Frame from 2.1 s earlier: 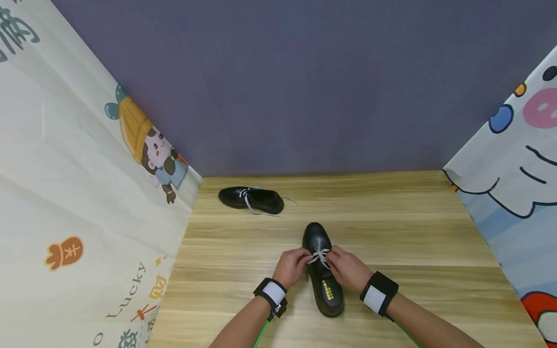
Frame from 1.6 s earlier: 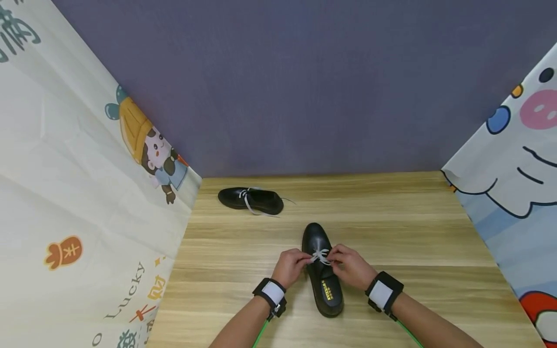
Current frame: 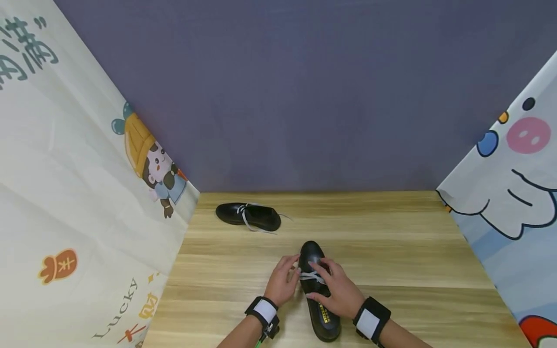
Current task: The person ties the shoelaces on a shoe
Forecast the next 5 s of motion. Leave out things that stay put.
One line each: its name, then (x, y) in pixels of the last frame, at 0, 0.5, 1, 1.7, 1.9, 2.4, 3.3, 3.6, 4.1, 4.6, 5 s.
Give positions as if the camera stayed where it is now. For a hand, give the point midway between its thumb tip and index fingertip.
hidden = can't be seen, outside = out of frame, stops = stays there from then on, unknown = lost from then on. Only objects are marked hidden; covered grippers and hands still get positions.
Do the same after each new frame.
black leather shoe with white laces: (319, 290) (319, 289) (318, 287) (313, 285) (313, 285) (304, 280) (265, 257) (252, 252) (239, 250) stops
left hand: (303, 264) (303, 264) (309, 266) (336, 287) (334, 288) (320, 276) (277, 249) (263, 242) (248, 239) (249, 225) (266, 212)
right hand: (313, 281) (308, 291) (314, 284) (338, 267) (344, 268) (347, 264) (352, 262) (353, 262) (355, 263) (359, 252) (360, 252)

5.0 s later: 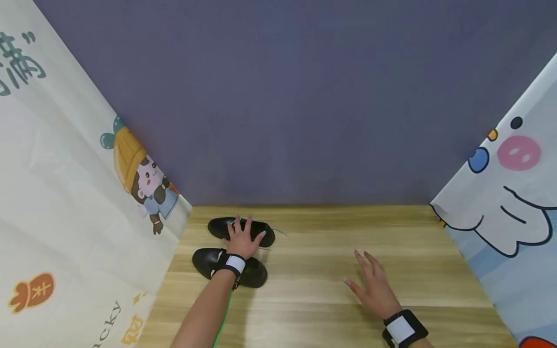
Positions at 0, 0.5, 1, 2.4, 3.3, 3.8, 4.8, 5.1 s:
black leather shoe with white laces: (242, 232) (243, 231) (251, 234) (283, 252) (313, 287) (320, 302) stops
left hand: (259, 226) (269, 231) (276, 236) (309, 266) (335, 320) (342, 335) (315, 292) (314, 302)
right hand: (355, 269) (359, 272) (356, 272) (356, 274) (350, 280) (342, 282) (325, 285) (333, 294)

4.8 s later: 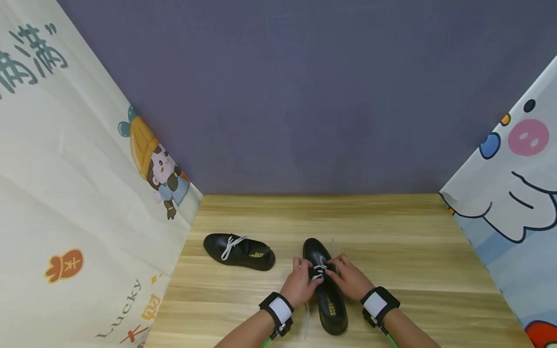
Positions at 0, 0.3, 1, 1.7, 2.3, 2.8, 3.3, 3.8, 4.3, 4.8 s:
black leather shoe with white laces: (325, 285) (326, 285) (329, 278) (329, 278) (330, 278) stops
left hand: (320, 275) (320, 284) (301, 271) (304, 268) (302, 249) (303, 240) (321, 242) stops
right hand: (330, 270) (338, 277) (359, 276) (358, 269) (356, 252) (358, 239) (338, 242) (329, 248) stops

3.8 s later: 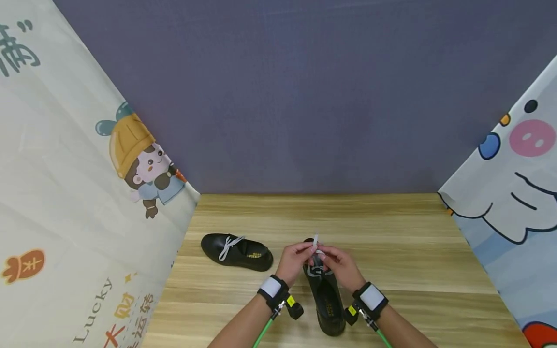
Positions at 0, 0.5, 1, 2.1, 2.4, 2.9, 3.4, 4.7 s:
left hand: (320, 248) (320, 248) (319, 248) (323, 256) (322, 257) (300, 259) (280, 270) (272, 281)
right hand: (322, 254) (321, 255) (319, 254) (322, 267) (326, 259) (348, 259) (375, 266) (376, 269)

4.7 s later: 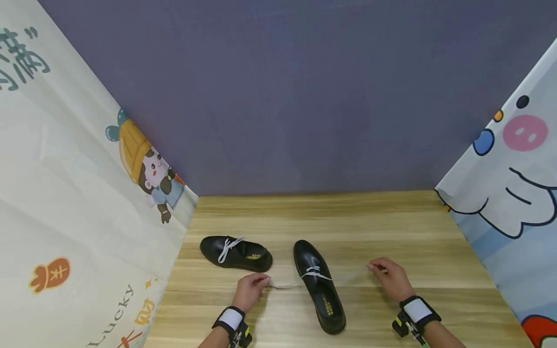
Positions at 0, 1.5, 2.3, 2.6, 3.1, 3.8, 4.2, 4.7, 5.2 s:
left hand: (271, 282) (310, 279) (291, 281) (291, 275) (303, 256) (308, 253) stops
right hand: (374, 267) (329, 284) (337, 285) (338, 284) (326, 260) (321, 256) (323, 258) (327, 264) (319, 262)

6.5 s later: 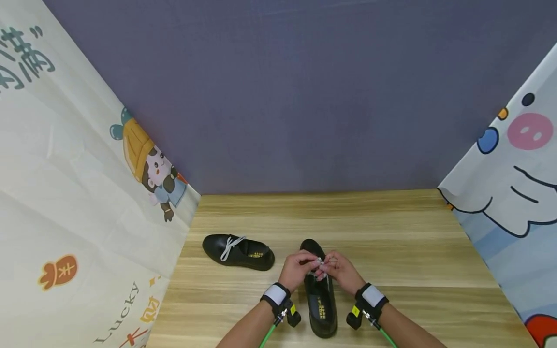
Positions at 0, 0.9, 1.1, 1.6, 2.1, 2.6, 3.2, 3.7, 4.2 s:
left hand: (322, 263) (312, 251) (313, 252) (319, 260) (318, 260) (318, 261) (318, 262) (318, 265) (315, 266)

